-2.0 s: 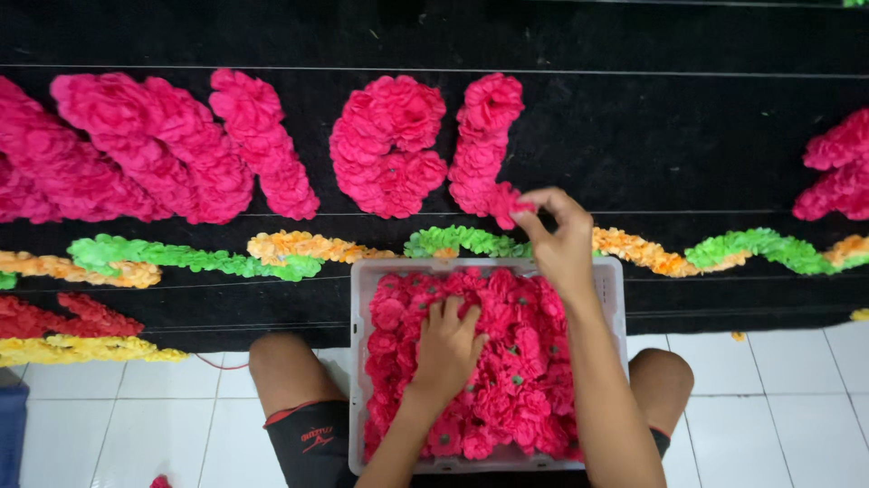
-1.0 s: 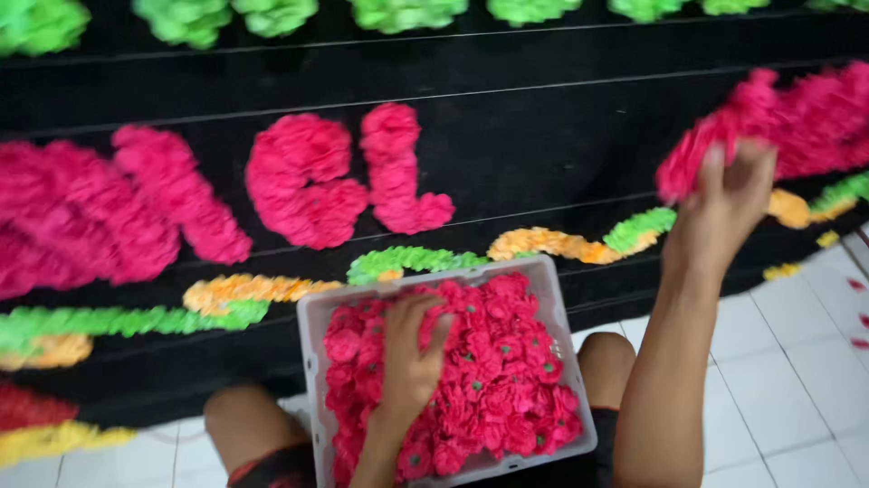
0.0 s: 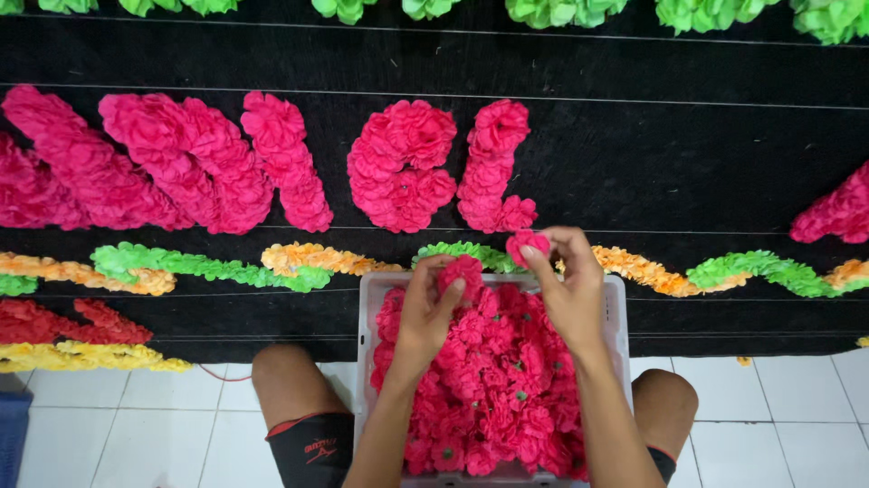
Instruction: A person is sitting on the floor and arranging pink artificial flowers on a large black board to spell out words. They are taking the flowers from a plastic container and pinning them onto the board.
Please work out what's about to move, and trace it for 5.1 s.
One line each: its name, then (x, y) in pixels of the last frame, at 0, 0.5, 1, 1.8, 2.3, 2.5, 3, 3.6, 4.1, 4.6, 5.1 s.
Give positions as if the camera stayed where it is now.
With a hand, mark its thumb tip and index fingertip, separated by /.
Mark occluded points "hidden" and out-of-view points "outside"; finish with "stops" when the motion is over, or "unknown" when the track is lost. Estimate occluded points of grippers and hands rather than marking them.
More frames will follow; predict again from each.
small bunch of pink flowers: (460, 278) (484, 283) (477, 269) (485, 274) (497, 274) (455, 254) (472, 266) (496, 264) (489, 272) hidden hidden
pink artificial flower: (527, 247) (528, 200) (530, 198) hidden hidden hidden hidden hidden hidden hidden hidden
pink artificial flower: hidden hidden (537, 268) (532, 187) (534, 184) (534, 184) hidden hidden hidden hidden hidden
pink artificial flower: hidden hidden hidden hidden hidden (542, 256) (536, 181) (539, 181) (536, 166) stops
left hand: (462, 280)/(455, 259) (486, 289)/(480, 265) (488, 267)/(484, 251) (486, 276)/(479, 244) (496, 276)/(488, 248) (458, 253)/(450, 230) (468, 270)/(459, 238) (495, 273)/(483, 242) (487, 278)/(474, 254) (486, 277)/(492, 257) (499, 299)/(501, 306)
right hand: (522, 247)/(533, 237) (525, 197)/(539, 197) (534, 263)/(537, 266) (531, 183)/(539, 183) (506, 275)/(512, 279) (541, 259)/(543, 258) (539, 183)/(544, 176) (535, 186)/(538, 181) (534, 167)/(548, 162) (519, 296)/(520, 285) (522, 306)/(526, 306)

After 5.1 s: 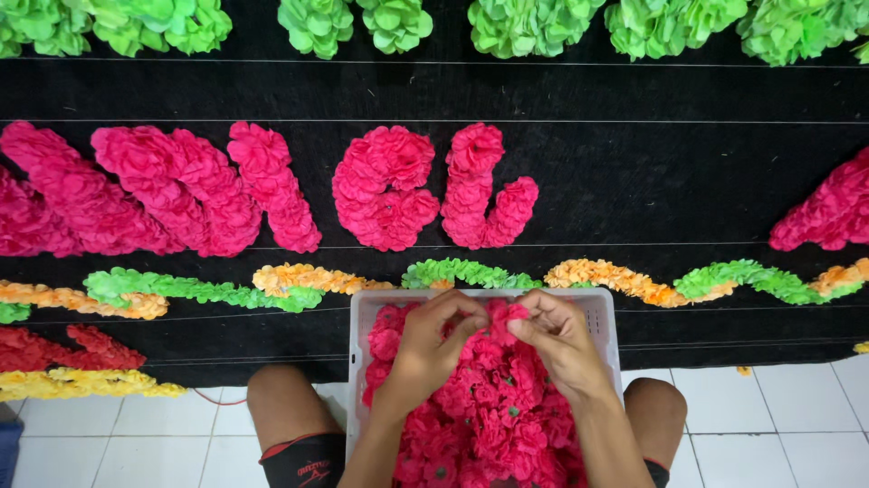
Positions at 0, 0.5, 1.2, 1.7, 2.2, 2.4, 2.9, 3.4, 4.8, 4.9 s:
clear plastic container of pink flowers: (485, 396) (485, 396) (485, 396) (473, 399) (485, 402) (495, 393) (513, 398) stops
pink artificial flower: (505, 316) (525, 221) (526, 174) stops
small bunch of pink flowers: hidden hidden hidden hidden hidden outside (707, 277) (515, 305) (473, 281) (453, 280)
left hand: (484, 318)/(486, 324) (512, 267)/(515, 231) (428, 335)/(427, 299) (371, 426)/(367, 404) (383, 433)/(361, 395) (398, 437)/(391, 404) (465, 389)/(440, 342) (518, 314)/(507, 293) (491, 274)/(470, 251) (475, 269)/(458, 254)
right hand: (508, 324)/(512, 324) (523, 226)/(528, 220) (555, 164)/(583, 197) (550, 235)/(554, 250) outside outside (726, 277)/(720, 292) (528, 308)/(540, 280) (495, 277)/(504, 274) (512, 266)/(516, 263)

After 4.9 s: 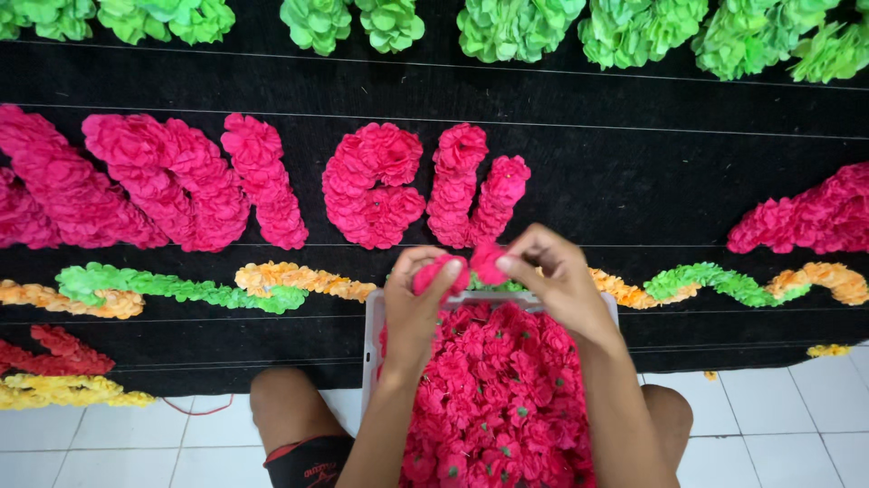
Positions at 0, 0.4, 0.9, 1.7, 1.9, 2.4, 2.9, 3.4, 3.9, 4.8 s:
small bunch of pink flowers: (440, 277) (428, 282) (460, 286) (433, 313) (438, 312) (437, 316) (490, 314) (488, 317) (472, 321) (472, 323)
pink artificial flower: (490, 263) (523, 210) (513, 156) (510, 161) hidden hidden hidden hidden hidden hidden
pink artificial flower: hidden hidden hidden (531, 172) (521, 164) (519, 147) stops
pink artificial flower: hidden hidden hidden hidden hidden hidden hidden (542, 304) (531, 248) (526, 236)
left hand: (461, 266)/(445, 252) (437, 280)/(430, 267) (469, 291)/(450, 272) (438, 295)/(429, 293) (453, 300)/(445, 298) (437, 301)/(430, 304) (489, 314)/(479, 300) (490, 320)/(478, 299) (474, 327)/(462, 304) (482, 332)/(469, 305)
right hand: (496, 263)/(500, 260) (516, 212)/(524, 206) (518, 159)/(530, 156) (520, 179)/(525, 171) (515, 164)/(521, 155) (523, 150)/(544, 185) (499, 323)/(503, 318) (532, 313)/(530, 302) (525, 250)/(530, 246) (543, 235)/(557, 250)

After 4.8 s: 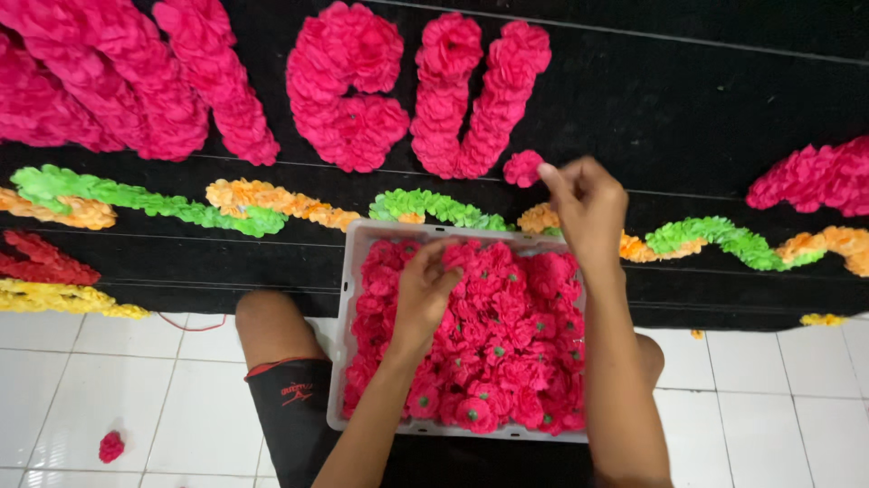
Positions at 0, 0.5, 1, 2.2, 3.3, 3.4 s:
pink artificial flower: hidden (493, 242) (536, 168) (526, 163) (519, 164) (519, 164)
left hand: (465, 270)/(455, 242) (500, 253)/(484, 236) (500, 326)/(502, 304) (519, 327)/(503, 295) (452, 294)/(440, 271) (441, 283)/(433, 263)
right hand: (543, 170)/(556, 189) (487, 248)/(491, 239) (528, 176)/(538, 170) (535, 158)/(539, 166) outside outside

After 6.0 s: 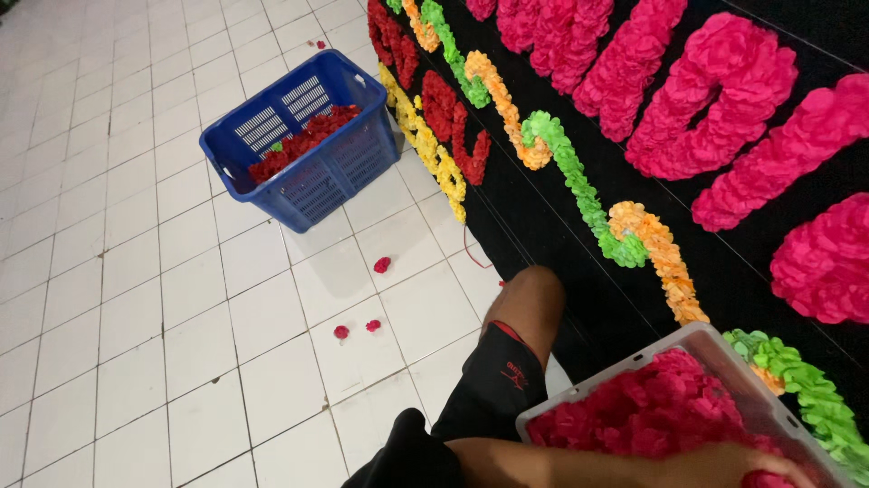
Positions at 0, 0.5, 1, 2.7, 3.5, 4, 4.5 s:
small bunch of pink flowers: (774, 480) (768, 468) outside outside (788, 480) (830, 479) outside

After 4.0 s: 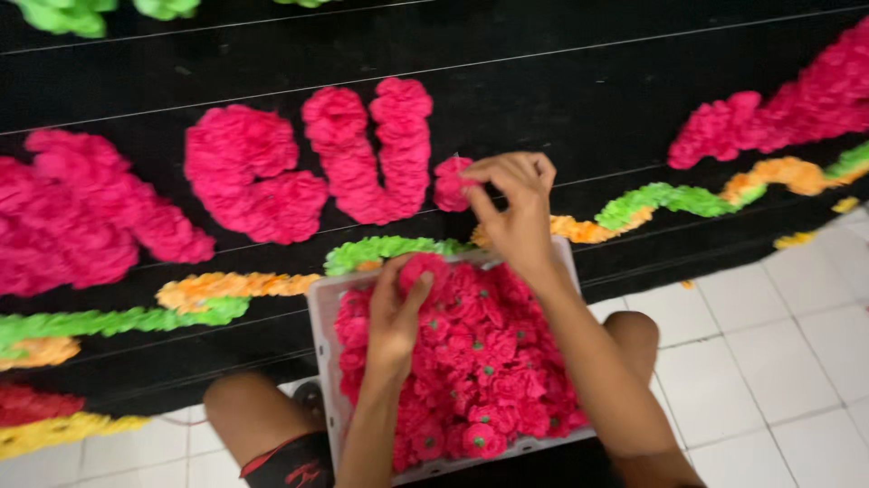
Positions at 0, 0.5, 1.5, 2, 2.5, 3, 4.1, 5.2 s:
small bunch of pink flowers: (422, 275) (424, 255) (451, 263) (465, 266) (440, 257) (425, 274) hidden hidden
pink artificial flower: hidden hidden (484, 219) (456, 167) (460, 150) (460, 150) hidden hidden
pink artificial flower: hidden hidden hidden hidden hidden (471, 171) (459, 134) hidden
pink artificial flower: hidden hidden hidden hidden hidden hidden (505, 210) (459, 123)
left hand: (426, 275)/(418, 254) (433, 258)/(413, 230) (442, 243)/(448, 173) (467, 269)/(448, 203) (451, 263)/(417, 215) (428, 269)/(414, 236) (466, 213)/(467, 161) (453, 221)/(457, 165)
right hand: (458, 186)/(460, 180) (452, 163)/(474, 161) (481, 223)/(483, 202) (460, 170)/(460, 165) (466, 224)/(465, 219) (478, 173)/(474, 171) (512, 207)/(510, 204) (465, 125)/(488, 126)

